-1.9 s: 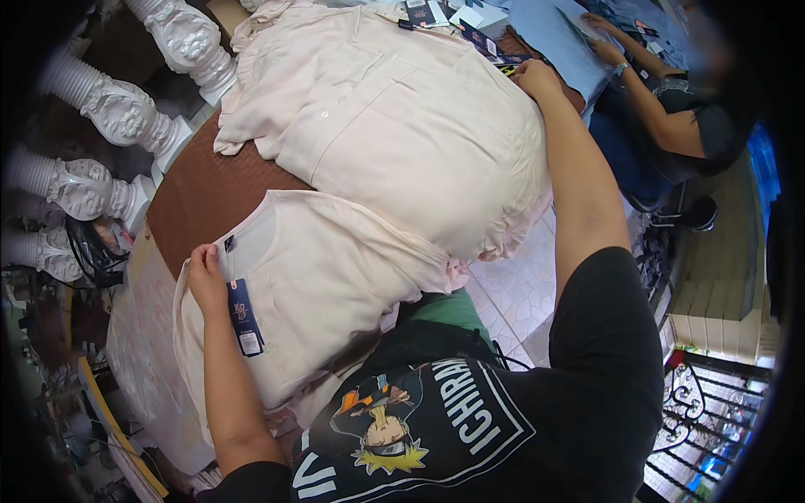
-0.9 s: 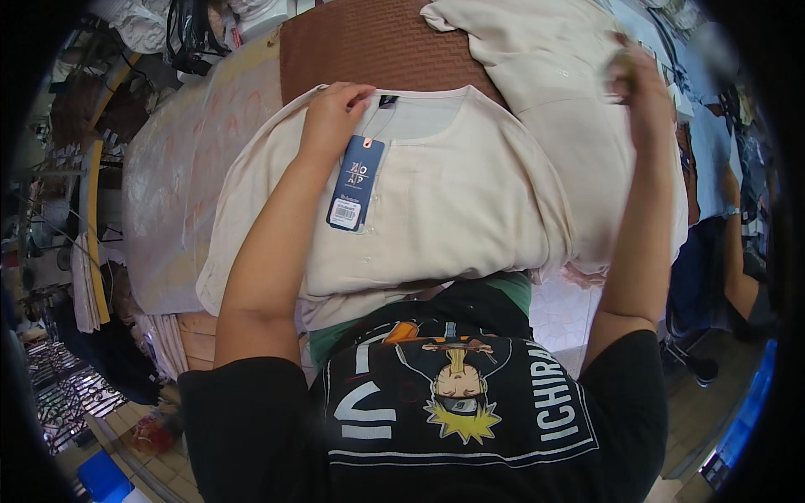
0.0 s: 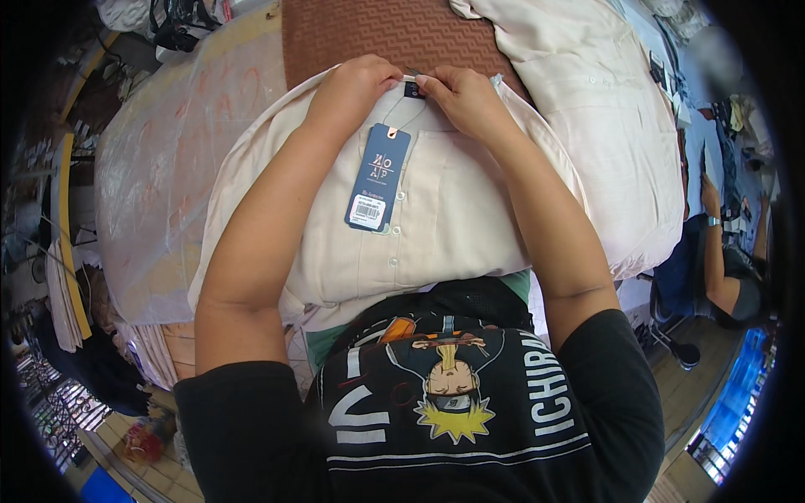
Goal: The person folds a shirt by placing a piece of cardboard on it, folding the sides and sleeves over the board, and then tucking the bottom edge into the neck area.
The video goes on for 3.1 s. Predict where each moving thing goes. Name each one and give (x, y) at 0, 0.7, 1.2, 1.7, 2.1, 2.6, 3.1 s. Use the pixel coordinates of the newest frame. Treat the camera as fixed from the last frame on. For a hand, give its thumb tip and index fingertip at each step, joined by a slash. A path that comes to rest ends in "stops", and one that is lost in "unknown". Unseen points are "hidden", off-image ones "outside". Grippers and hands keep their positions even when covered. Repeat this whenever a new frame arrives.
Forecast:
cream long-sleeved shirt with hang tag: (421, 207) (413, 207) (417, 208) (394, 191) stops
small thread snips: (421, 78) (417, 75) (411, 76) (577, 58) (676, 99) (720, 153) hidden
left hand: (395, 79)/(394, 76) (387, 69)/(384, 65) (392, 70)/(389, 64) (133, 361)/(126, 362) (160, 199)/(158, 191) (333, 148)/(323, 120) (336, 146)/(326, 122)
right hand: (419, 80)/(428, 89) (415, 86)/(426, 90) (411, 84)/(425, 84) (572, 57)/(562, 60) (673, 95)/(666, 86) (715, 147)/(711, 142) (669, 153)/(670, 153)

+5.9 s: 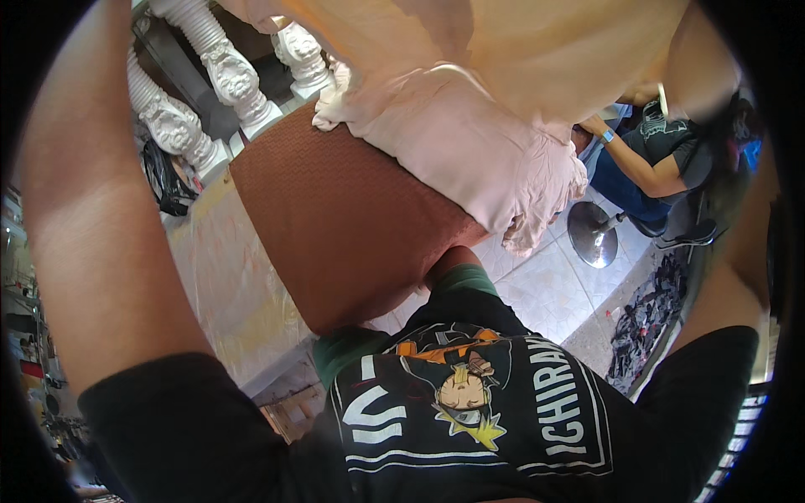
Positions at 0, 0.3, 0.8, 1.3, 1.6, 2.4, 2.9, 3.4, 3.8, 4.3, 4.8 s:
cream long-sleeved shirt with hang tag: (503, 44) (351, 148) (326, 219) (303, 230) (301, 231) (296, 231) (298, 231) (349, 211) (358, 226) stops
right hand: (647, 10)/(655, 5) (415, 257)/(429, 240) (303, 363)/(300, 349) (320, 315)/(315, 307) (250, 305)/(259, 303) (236, 267)/(248, 274) (231, 300)/(240, 290) (352, 227)/(350, 221) (554, 161)/(556, 167) (548, 171)/(558, 183) (549, 163)/(555, 168)

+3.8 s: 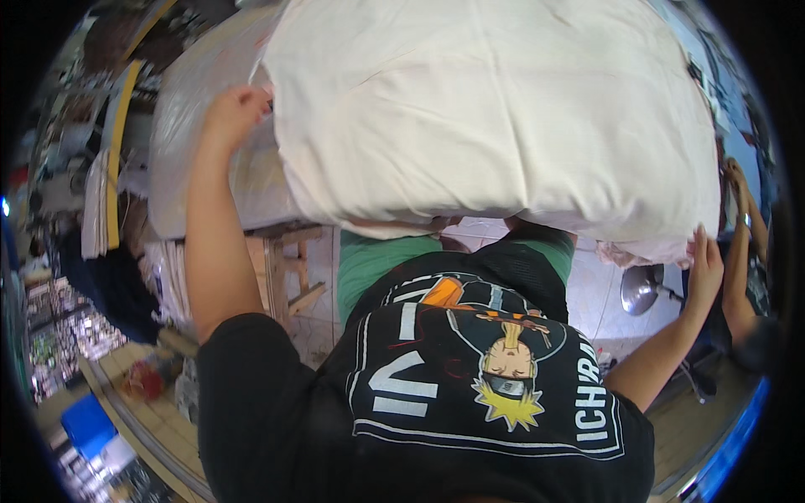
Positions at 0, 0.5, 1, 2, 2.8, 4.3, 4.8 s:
cream long-sleeved shirt with hang tag: (491, 113) (495, 114) (498, 115) (534, 141) (559, 170) (478, 58) (480, 52)
left hand: (273, 92)/(266, 106) (319, 221)/(313, 223) (302, 189)/(284, 198) (366, 199)/(342, 174) (468, 359)/(496, 323) outside unknown
right hand: (700, 231)/(693, 233) (683, 225)/(677, 237) (687, 219)/(685, 224) (693, 232)/(692, 240) (675, 378)/(682, 341) outside (563, 2)/outside

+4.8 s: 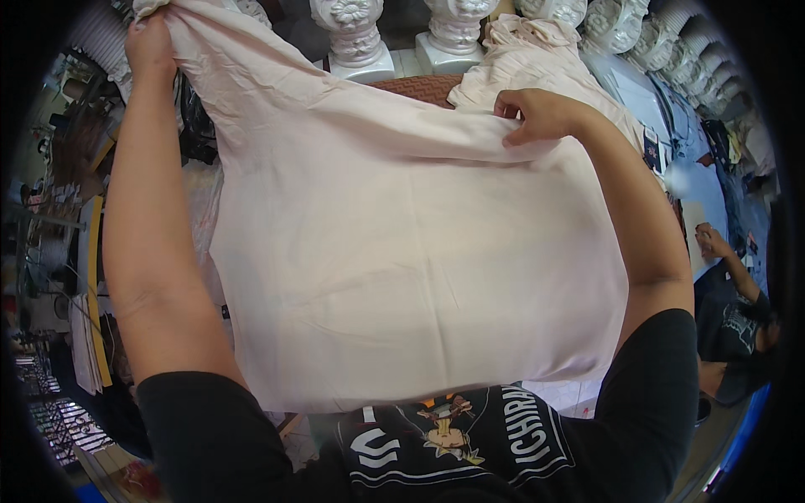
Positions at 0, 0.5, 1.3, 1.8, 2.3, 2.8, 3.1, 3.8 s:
cream long-sleeved shirt with hang tag: (415, 258) (424, 266) (430, 274) (424, 276) (424, 239) (414, 242) (437, 229) (437, 229)
left hand: (156, 8)/(152, 5) (149, 7)/(150, 2) (121, 94)/(124, 83) (125, 77)/(131, 68) (164, 32)/(150, 43) (233, 54)/(215, 48) (298, 179)/(284, 152) (203, 260)/(196, 246)
right hand: (510, 140)/(509, 123) (545, 120)/(533, 122) (589, 170)/(588, 168) (535, 134)/(523, 120) (555, 34)/(568, 34) (546, 52)/(551, 40) (505, 116)/(508, 86) (592, 239)/(612, 205)

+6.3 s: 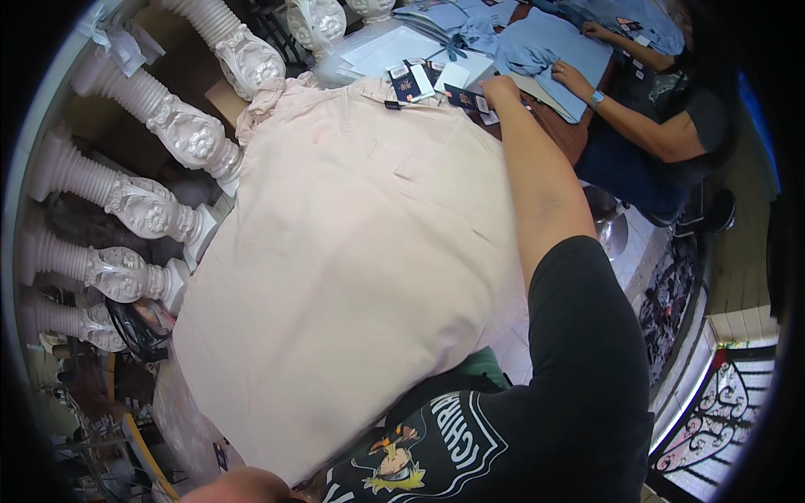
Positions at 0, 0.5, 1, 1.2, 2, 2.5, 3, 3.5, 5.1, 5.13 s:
cardboard sheet in clear plastic: (468, 69) (468, 69) (471, 73) (468, 72) (380, 111) (288, 366) (258, 381) (258, 373) stops
right hand: (480, 83)/(489, 87) (483, 74)/(492, 87) (474, 74)/(485, 81) (474, 77)/(485, 88) (473, 98)/(475, 78) (341, 406)/(319, 389) (336, 414)/(328, 407) (353, 374)/(350, 353) (328, 430)/(309, 419) (327, 430)/(308, 420)

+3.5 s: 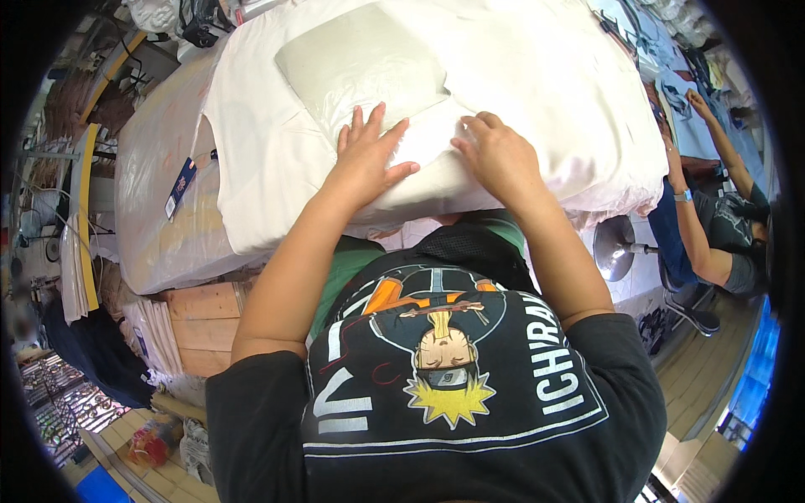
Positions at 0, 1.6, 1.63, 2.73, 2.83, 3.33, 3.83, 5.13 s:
cardboard sheet in clear plastic: (365, 73) (375, 76) (374, 75) (376, 80) (374, 81) (371, 80) (373, 82) (403, 47)
left hand: (415, 168)/(402, 123) (363, 125)/(369, 100) (363, 124)/(369, 99) (418, 170)/(409, 141) (410, 179)/(403, 146) (396, 172)/(393, 151) (386, 158)/(380, 151) (412, 91)/(425, 93)
right hand: (460, 143)/(469, 126) (374, 188)/(365, 162) (374, 188)/(365, 162) (473, 130)/(473, 109) (475, 128)/(474, 108) (415, 167)/(413, 154) (419, 149)/(416, 144) (425, 93)/(432, 79)

